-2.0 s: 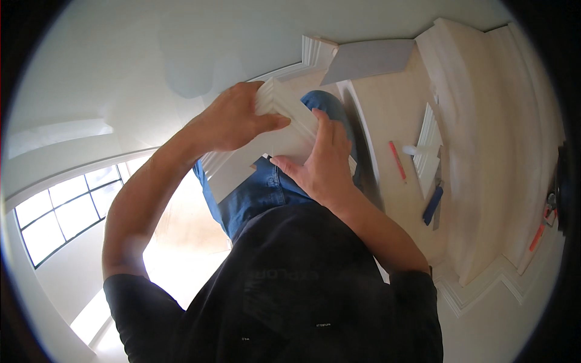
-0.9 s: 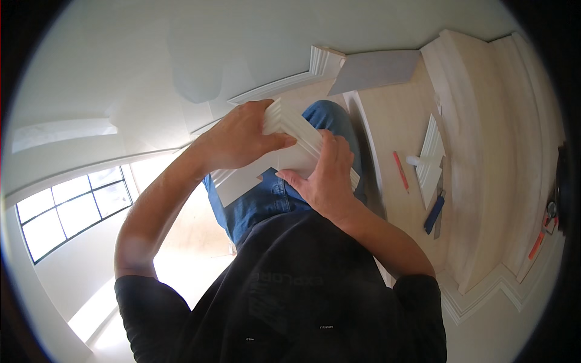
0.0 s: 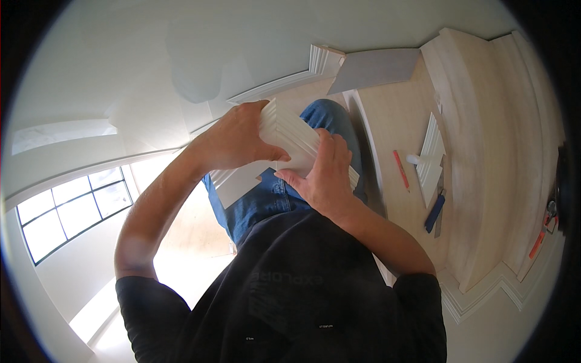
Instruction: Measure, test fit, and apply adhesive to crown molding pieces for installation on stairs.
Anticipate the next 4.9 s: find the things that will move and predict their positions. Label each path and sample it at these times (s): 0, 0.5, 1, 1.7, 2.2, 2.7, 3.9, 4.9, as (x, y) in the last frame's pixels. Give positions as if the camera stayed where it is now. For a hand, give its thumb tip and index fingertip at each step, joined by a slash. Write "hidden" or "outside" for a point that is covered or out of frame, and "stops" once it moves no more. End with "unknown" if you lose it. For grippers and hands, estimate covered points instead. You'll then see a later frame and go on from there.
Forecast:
white mitered molding corner: (281, 143) (279, 157) (278, 158) (283, 159) (283, 160) (269, 135) (279, 149) (284, 150)
left hand: (286, 166)/(278, 117) (285, 159)/(275, 120) (285, 154)/(275, 125) (285, 154)/(276, 124) (294, 160)/(283, 121) (279, 130)/(284, 75) (292, 143)/(289, 114) (293, 139)/(285, 111)
right hand: (281, 174)/(314, 130) (282, 175)/(314, 127) (283, 175)/(316, 128) (285, 174)/(314, 133) (285, 174)/(317, 133) (278, 156)/(316, 107) (302, 166)/(332, 132) (407, 152)/(417, 144)

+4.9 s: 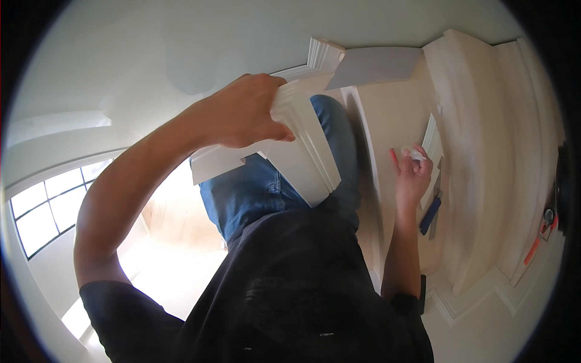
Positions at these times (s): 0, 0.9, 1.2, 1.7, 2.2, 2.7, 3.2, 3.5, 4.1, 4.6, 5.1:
small white glue bottle: (416, 154) (311, 138) (313, 141) (316, 139) (313, 138) (307, 139) (313, 146) (312, 152) (305, 145) (309, 143) (310, 137)
right hand: (405, 152)/(415, 143) (307, 149)/(315, 123) (307, 149)/(320, 123) (312, 142)/(324, 120) (314, 138)/(327, 116) (313, 139)/(318, 121) (315, 145)/(328, 126) (314, 151)/(325, 136) (311, 145)/(318, 131) (316, 146)/(322, 132) (318, 141)/(320, 127)

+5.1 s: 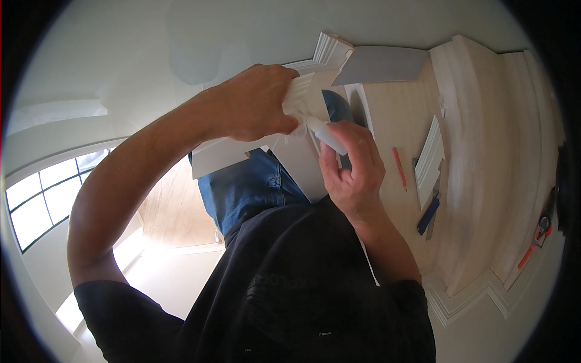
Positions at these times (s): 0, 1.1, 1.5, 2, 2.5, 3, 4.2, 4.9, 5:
white mitered molding corner: (285, 139) (284, 141) (283, 139) (280, 137) (278, 137) (277, 138) (259, 132) stops
small white glue bottle: (327, 135) (351, 147) (403, 139) stops
left hand: (287, 126)/(289, 98) (290, 133)/(291, 98) (288, 131)/(289, 94) (284, 126)/(282, 97) (285, 130)/(283, 98) (287, 128)/(278, 104) (271, 122)/(261, 101) (275, 126)/(264, 101) (275, 127)/(264, 101)
right hand: (327, 138)/(332, 124) (338, 156)/(349, 135) (390, 139)/(398, 131) (396, 136)/(405, 131) (400, 147)/(419, 136) (349, 149)/(365, 128) (258, 150)/(247, 147) stops

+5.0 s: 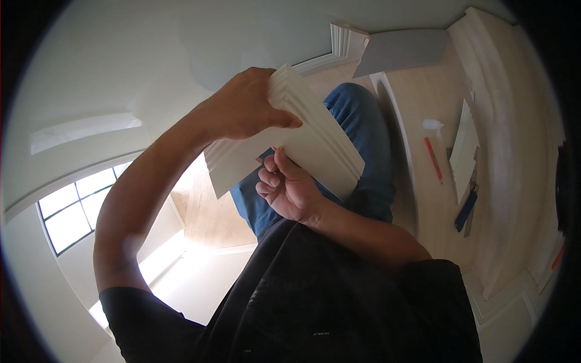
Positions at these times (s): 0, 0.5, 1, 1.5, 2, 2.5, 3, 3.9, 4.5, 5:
white mitered molding corner: (283, 132) (282, 133) (280, 134) (282, 133) (285, 132) (284, 132) (287, 133) (293, 129) stops
small white glue bottle: (431, 124) (431, 124) (431, 124) (431, 124) (434, 127) (393, 158) (279, 180) (277, 179) (279, 178) (282, 179)
left hand: (294, 128)/(281, 102) (296, 127)/(282, 100) (296, 123)/(284, 102) (286, 119)/(273, 86) (300, 127)/(289, 100) (300, 123)/(288, 98) (301, 119)/(292, 93) (310, 122)/(293, 95) stops
right hand: (284, 148)/(275, 150) (274, 152)/(274, 163) (275, 156)/(263, 149) (393, 155)/(400, 145) (424, 125)/(439, 114) (386, 160)/(384, 146) (275, 187)/(278, 179) (284, 174)/(277, 168) (284, 176)/(280, 172) (285, 178)/(282, 174)

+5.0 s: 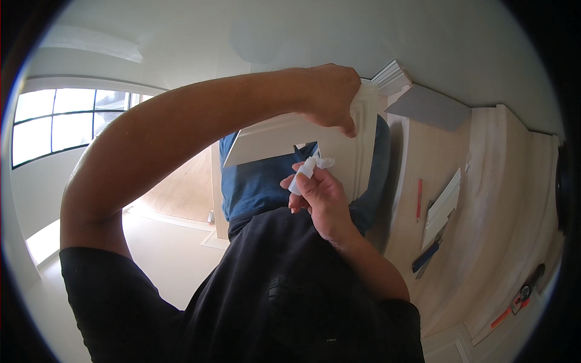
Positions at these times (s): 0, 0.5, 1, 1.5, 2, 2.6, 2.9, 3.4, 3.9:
white mitered molding corner: (330, 133) (331, 134) (331, 134) (332, 135) (329, 133) (321, 134) stops
small white glue bottle: (304, 174) (305, 174) (306, 173) (305, 172) (312, 181) (439, 182) (444, 181) stops
left hand: (349, 135)/(340, 104) (350, 136)/(338, 105) (351, 136)/(339, 105) (350, 138)/(338, 107) (350, 136)/(340, 107) (342, 132)/(335, 105) (340, 133)/(333, 108) (338, 130)/(332, 103) (343, 137)/(338, 108)
right hand: (301, 174)/(293, 168) (302, 173)/(293, 167) (303, 172)/(295, 167) (301, 173)/(295, 166) (304, 184)/(302, 173) (423, 175)/(432, 171) (433, 174)/(439, 172) (439, 185)/(461, 188) (333, 146)/(358, 113)

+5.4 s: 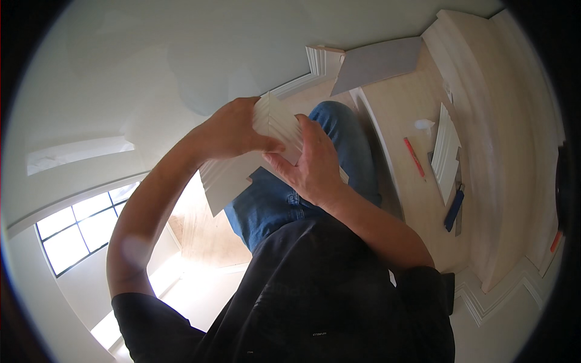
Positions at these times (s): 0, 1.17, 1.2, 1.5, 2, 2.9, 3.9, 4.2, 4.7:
left hand: (279, 152)/(273, 117) (274, 134)/(272, 116) (274, 134)/(272, 116) (274, 133)/(271, 115) (273, 132)/(272, 118) (270, 130)/(274, 115) (269, 144)/(260, 119) (273, 142)/(260, 116) (255, 150)/(243, 127)
right hand: (266, 156)/(292, 117) (273, 152)/(295, 117) (273, 152)/(295, 117) (273, 152)/(294, 116) (272, 152)/(293, 117) (285, 149)/(296, 116) (294, 153)/(301, 123) (293, 152)/(301, 122) (287, 161)/(296, 123)

